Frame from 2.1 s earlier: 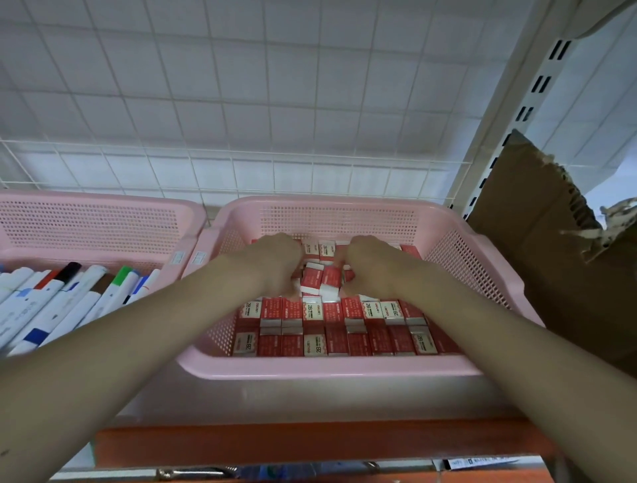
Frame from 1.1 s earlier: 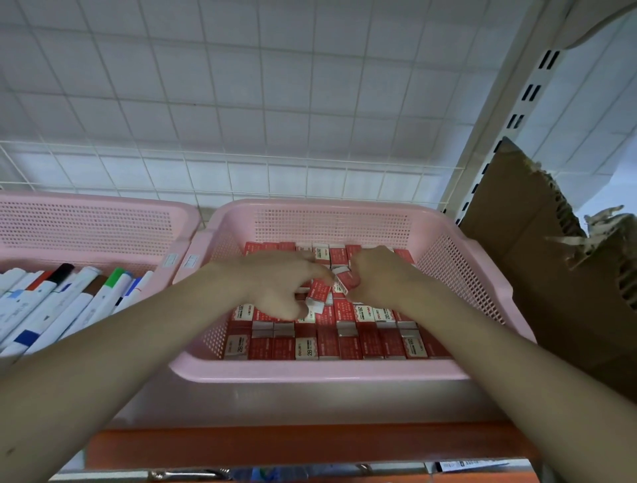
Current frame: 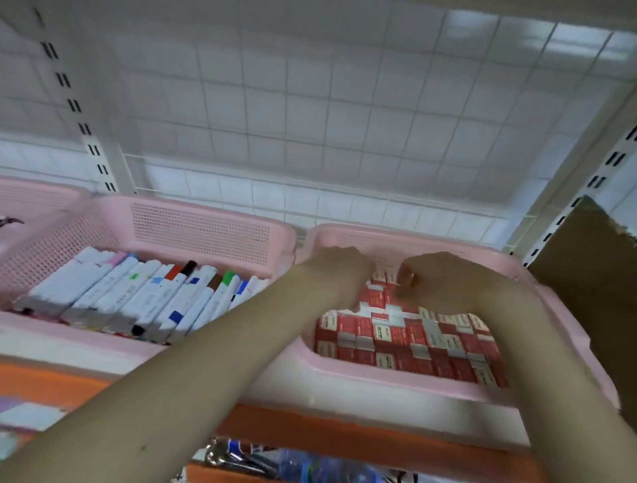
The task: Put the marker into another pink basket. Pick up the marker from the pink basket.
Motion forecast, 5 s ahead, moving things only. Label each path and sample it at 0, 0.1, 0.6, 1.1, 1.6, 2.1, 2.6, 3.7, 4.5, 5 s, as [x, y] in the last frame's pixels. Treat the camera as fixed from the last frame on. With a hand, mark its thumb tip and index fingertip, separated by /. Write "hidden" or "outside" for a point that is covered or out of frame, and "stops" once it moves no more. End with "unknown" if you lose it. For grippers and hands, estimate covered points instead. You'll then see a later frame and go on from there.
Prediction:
red and white eraser: hidden hidden hidden outside outside outside hidden outside outside [20, 284]
red and white eraser: hidden hidden hidden hidden outside outside outside outside outside [71, 276]
small bunch of red and white erasers: hidden hidden hidden hidden outside outside outside outside outside [125, 310]
left hand: [357, 298]/[366, 273] [332, 279]/[337, 259] outside outside outside outside outside outside outside [21, 300]/[62, 236]
right hand: [389, 287]/[396, 290] [361, 270]/[352, 275] outside outside outside outside outside outside outside [130, 335]/[118, 307]

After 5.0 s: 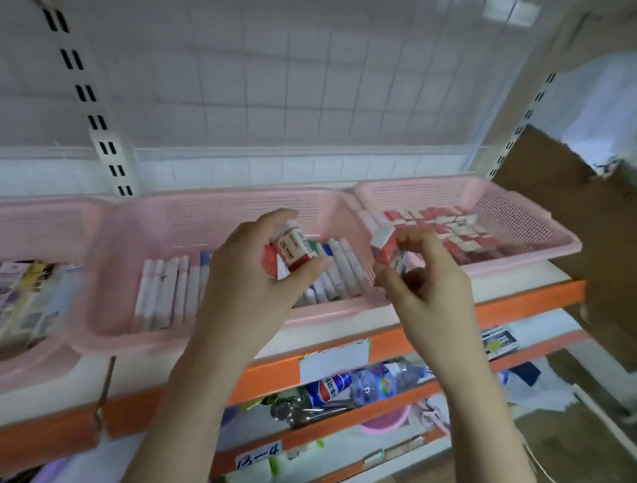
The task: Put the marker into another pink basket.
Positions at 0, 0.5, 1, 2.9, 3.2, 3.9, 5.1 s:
red and white eraser: [272, 261] [371, 225] hidden hidden hidden hidden hidden
red and white eraser: [294, 247] [374, 218] [446, 211] [429, 252] [454, 231] [453, 225] hidden
small bunch of red and white erasers: [388, 247] [472, 196] [488, 210] [470, 238] [508, 204] [493, 217] [484, 214]
left hand: [332, 257]/[306, 206] [415, 224]/[388, 191] [485, 210]/[460, 189] [449, 246]/[443, 228] [484, 232]/[467, 216] [470, 231]/[457, 216] [443, 253]/[438, 252]
right hand: [379, 270]/[383, 246] [465, 214]/[467, 196] [483, 219]/[482, 221] [466, 250]/[469, 241] [505, 215]/[494, 202] [500, 226]/[482, 219] [482, 214]/[479, 224]

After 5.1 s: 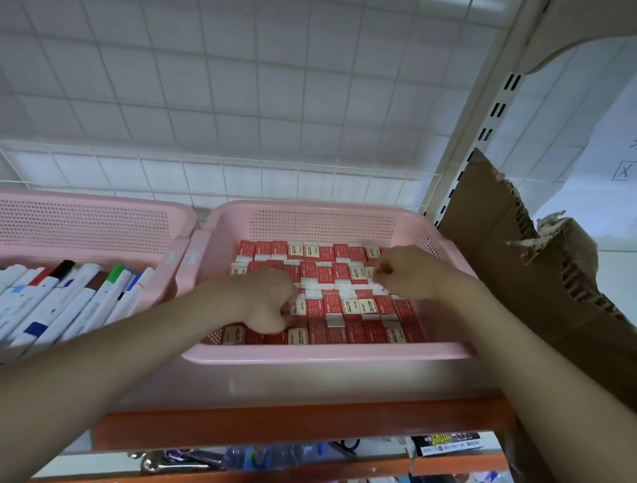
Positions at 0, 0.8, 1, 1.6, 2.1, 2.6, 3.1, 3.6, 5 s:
small bunch of red and white erasers: [374, 273] [387, 275] [388, 274] [388, 274] hidden hidden hidden hidden hidden
right hand: [375, 272]/[374, 285] [382, 276]/[372, 267] [393, 297]/[380, 266] [392, 298]/[385, 291] [376, 285]/[376, 288] [86, 263]/[91, 281] [62, 260]/[58, 283] [20, 257]/[44, 276] [49, 261]/[113, 258]

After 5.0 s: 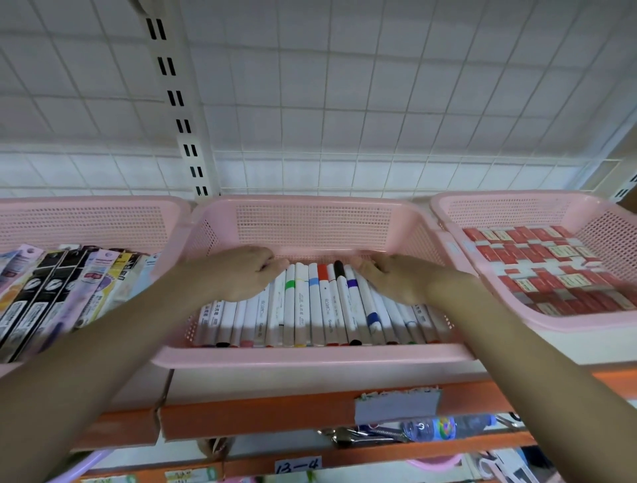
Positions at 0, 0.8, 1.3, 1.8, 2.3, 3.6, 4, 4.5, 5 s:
left hand: [288, 260]/[275, 255] [322, 275]/[311, 238] [332, 272]/[321, 241] [290, 257]/[286, 264] [187, 216]/[185, 233] [2, 249]/[39, 243] outside/[34, 249] [12, 252]/[39, 238] outside
right hand: [349, 257]/[356, 253] [358, 263]/[358, 239] [367, 272]/[367, 252] [340, 253]/[337, 266] [239, 235]/[244, 247] [4, 282]/[41, 251] [12, 282]/[47, 281] [15, 279]/[26, 256] [33, 287]/[36, 262]

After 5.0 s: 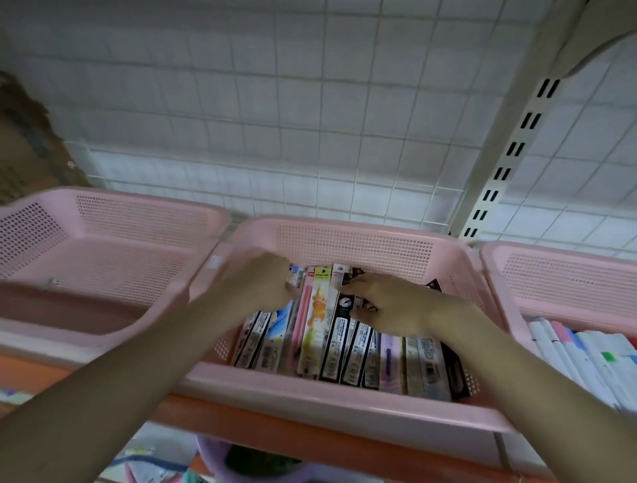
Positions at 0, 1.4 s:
left hand: [296, 279]/[273, 286] [368, 320]/[373, 290]
right hand: [347, 307]/[332, 281] [396, 305]/[396, 292]

